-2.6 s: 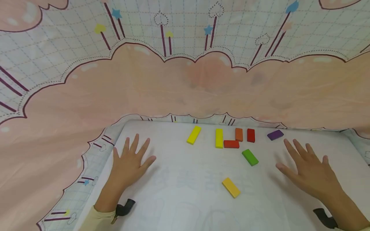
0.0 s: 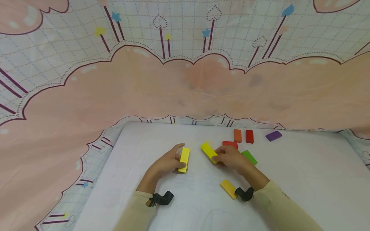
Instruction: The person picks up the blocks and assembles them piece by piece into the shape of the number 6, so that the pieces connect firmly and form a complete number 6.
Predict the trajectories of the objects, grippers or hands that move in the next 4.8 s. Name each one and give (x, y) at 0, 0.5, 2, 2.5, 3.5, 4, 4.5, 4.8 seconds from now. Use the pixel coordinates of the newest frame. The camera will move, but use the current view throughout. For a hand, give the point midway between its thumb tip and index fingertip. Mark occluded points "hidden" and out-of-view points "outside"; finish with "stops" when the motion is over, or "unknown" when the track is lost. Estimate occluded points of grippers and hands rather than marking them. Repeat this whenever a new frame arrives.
long yellow block: (184, 160) (183, 164) (185, 166) (186, 168) (186, 165) stops
long yellow block: (210, 153) (203, 153) (193, 145) (195, 145) (194, 144) stops
left hand: (182, 155) (183, 157) (182, 163) (180, 163) unknown
right hand: (208, 156) (205, 148) (192, 141) (195, 141) (193, 143) stops

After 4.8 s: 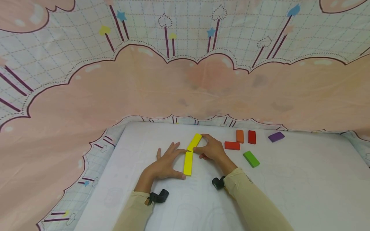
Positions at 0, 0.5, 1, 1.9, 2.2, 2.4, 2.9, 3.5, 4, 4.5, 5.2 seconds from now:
right hand: (194, 142) (194, 142) (194, 142) (199, 140) (211, 143) (222, 154) (234, 179) (234, 183) (230, 186) stops

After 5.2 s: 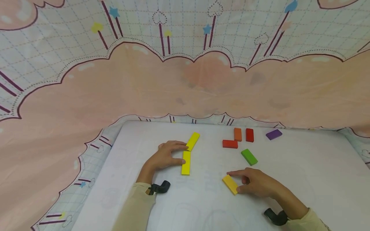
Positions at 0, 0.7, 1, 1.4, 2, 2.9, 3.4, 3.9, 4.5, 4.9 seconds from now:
short orange-yellow block: (231, 185) (231, 183) (232, 182) (229, 180) (233, 184) (230, 179) (220, 177) (211, 174) (203, 170) (200, 169)
right hand: (228, 183) (229, 182) (228, 183) (228, 183) (234, 182) (225, 174) (217, 171) (207, 169) (199, 166) (196, 166)

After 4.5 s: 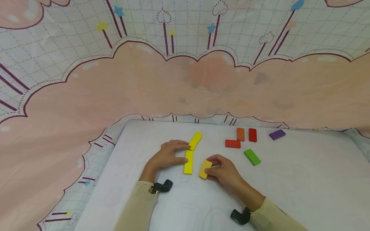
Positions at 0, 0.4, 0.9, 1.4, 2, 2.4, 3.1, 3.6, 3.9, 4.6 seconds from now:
short orange-yellow block: (206, 169) (203, 168) (200, 172) stops
right hand: (201, 165) (198, 165) (196, 169) (195, 171) (198, 172) stops

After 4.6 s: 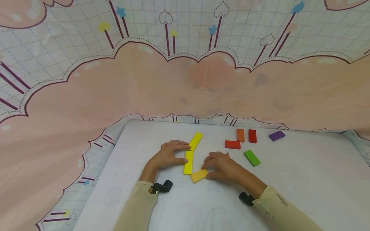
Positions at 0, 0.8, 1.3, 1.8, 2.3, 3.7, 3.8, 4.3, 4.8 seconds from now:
green block: (252, 158) (252, 158) (252, 158) (251, 159) (250, 159) (238, 171) (237, 171) (232, 175) (227, 176)
right hand: (200, 174) (241, 150) (247, 156) (244, 157) (242, 157) (229, 168) (228, 168) (224, 168) (219, 172)

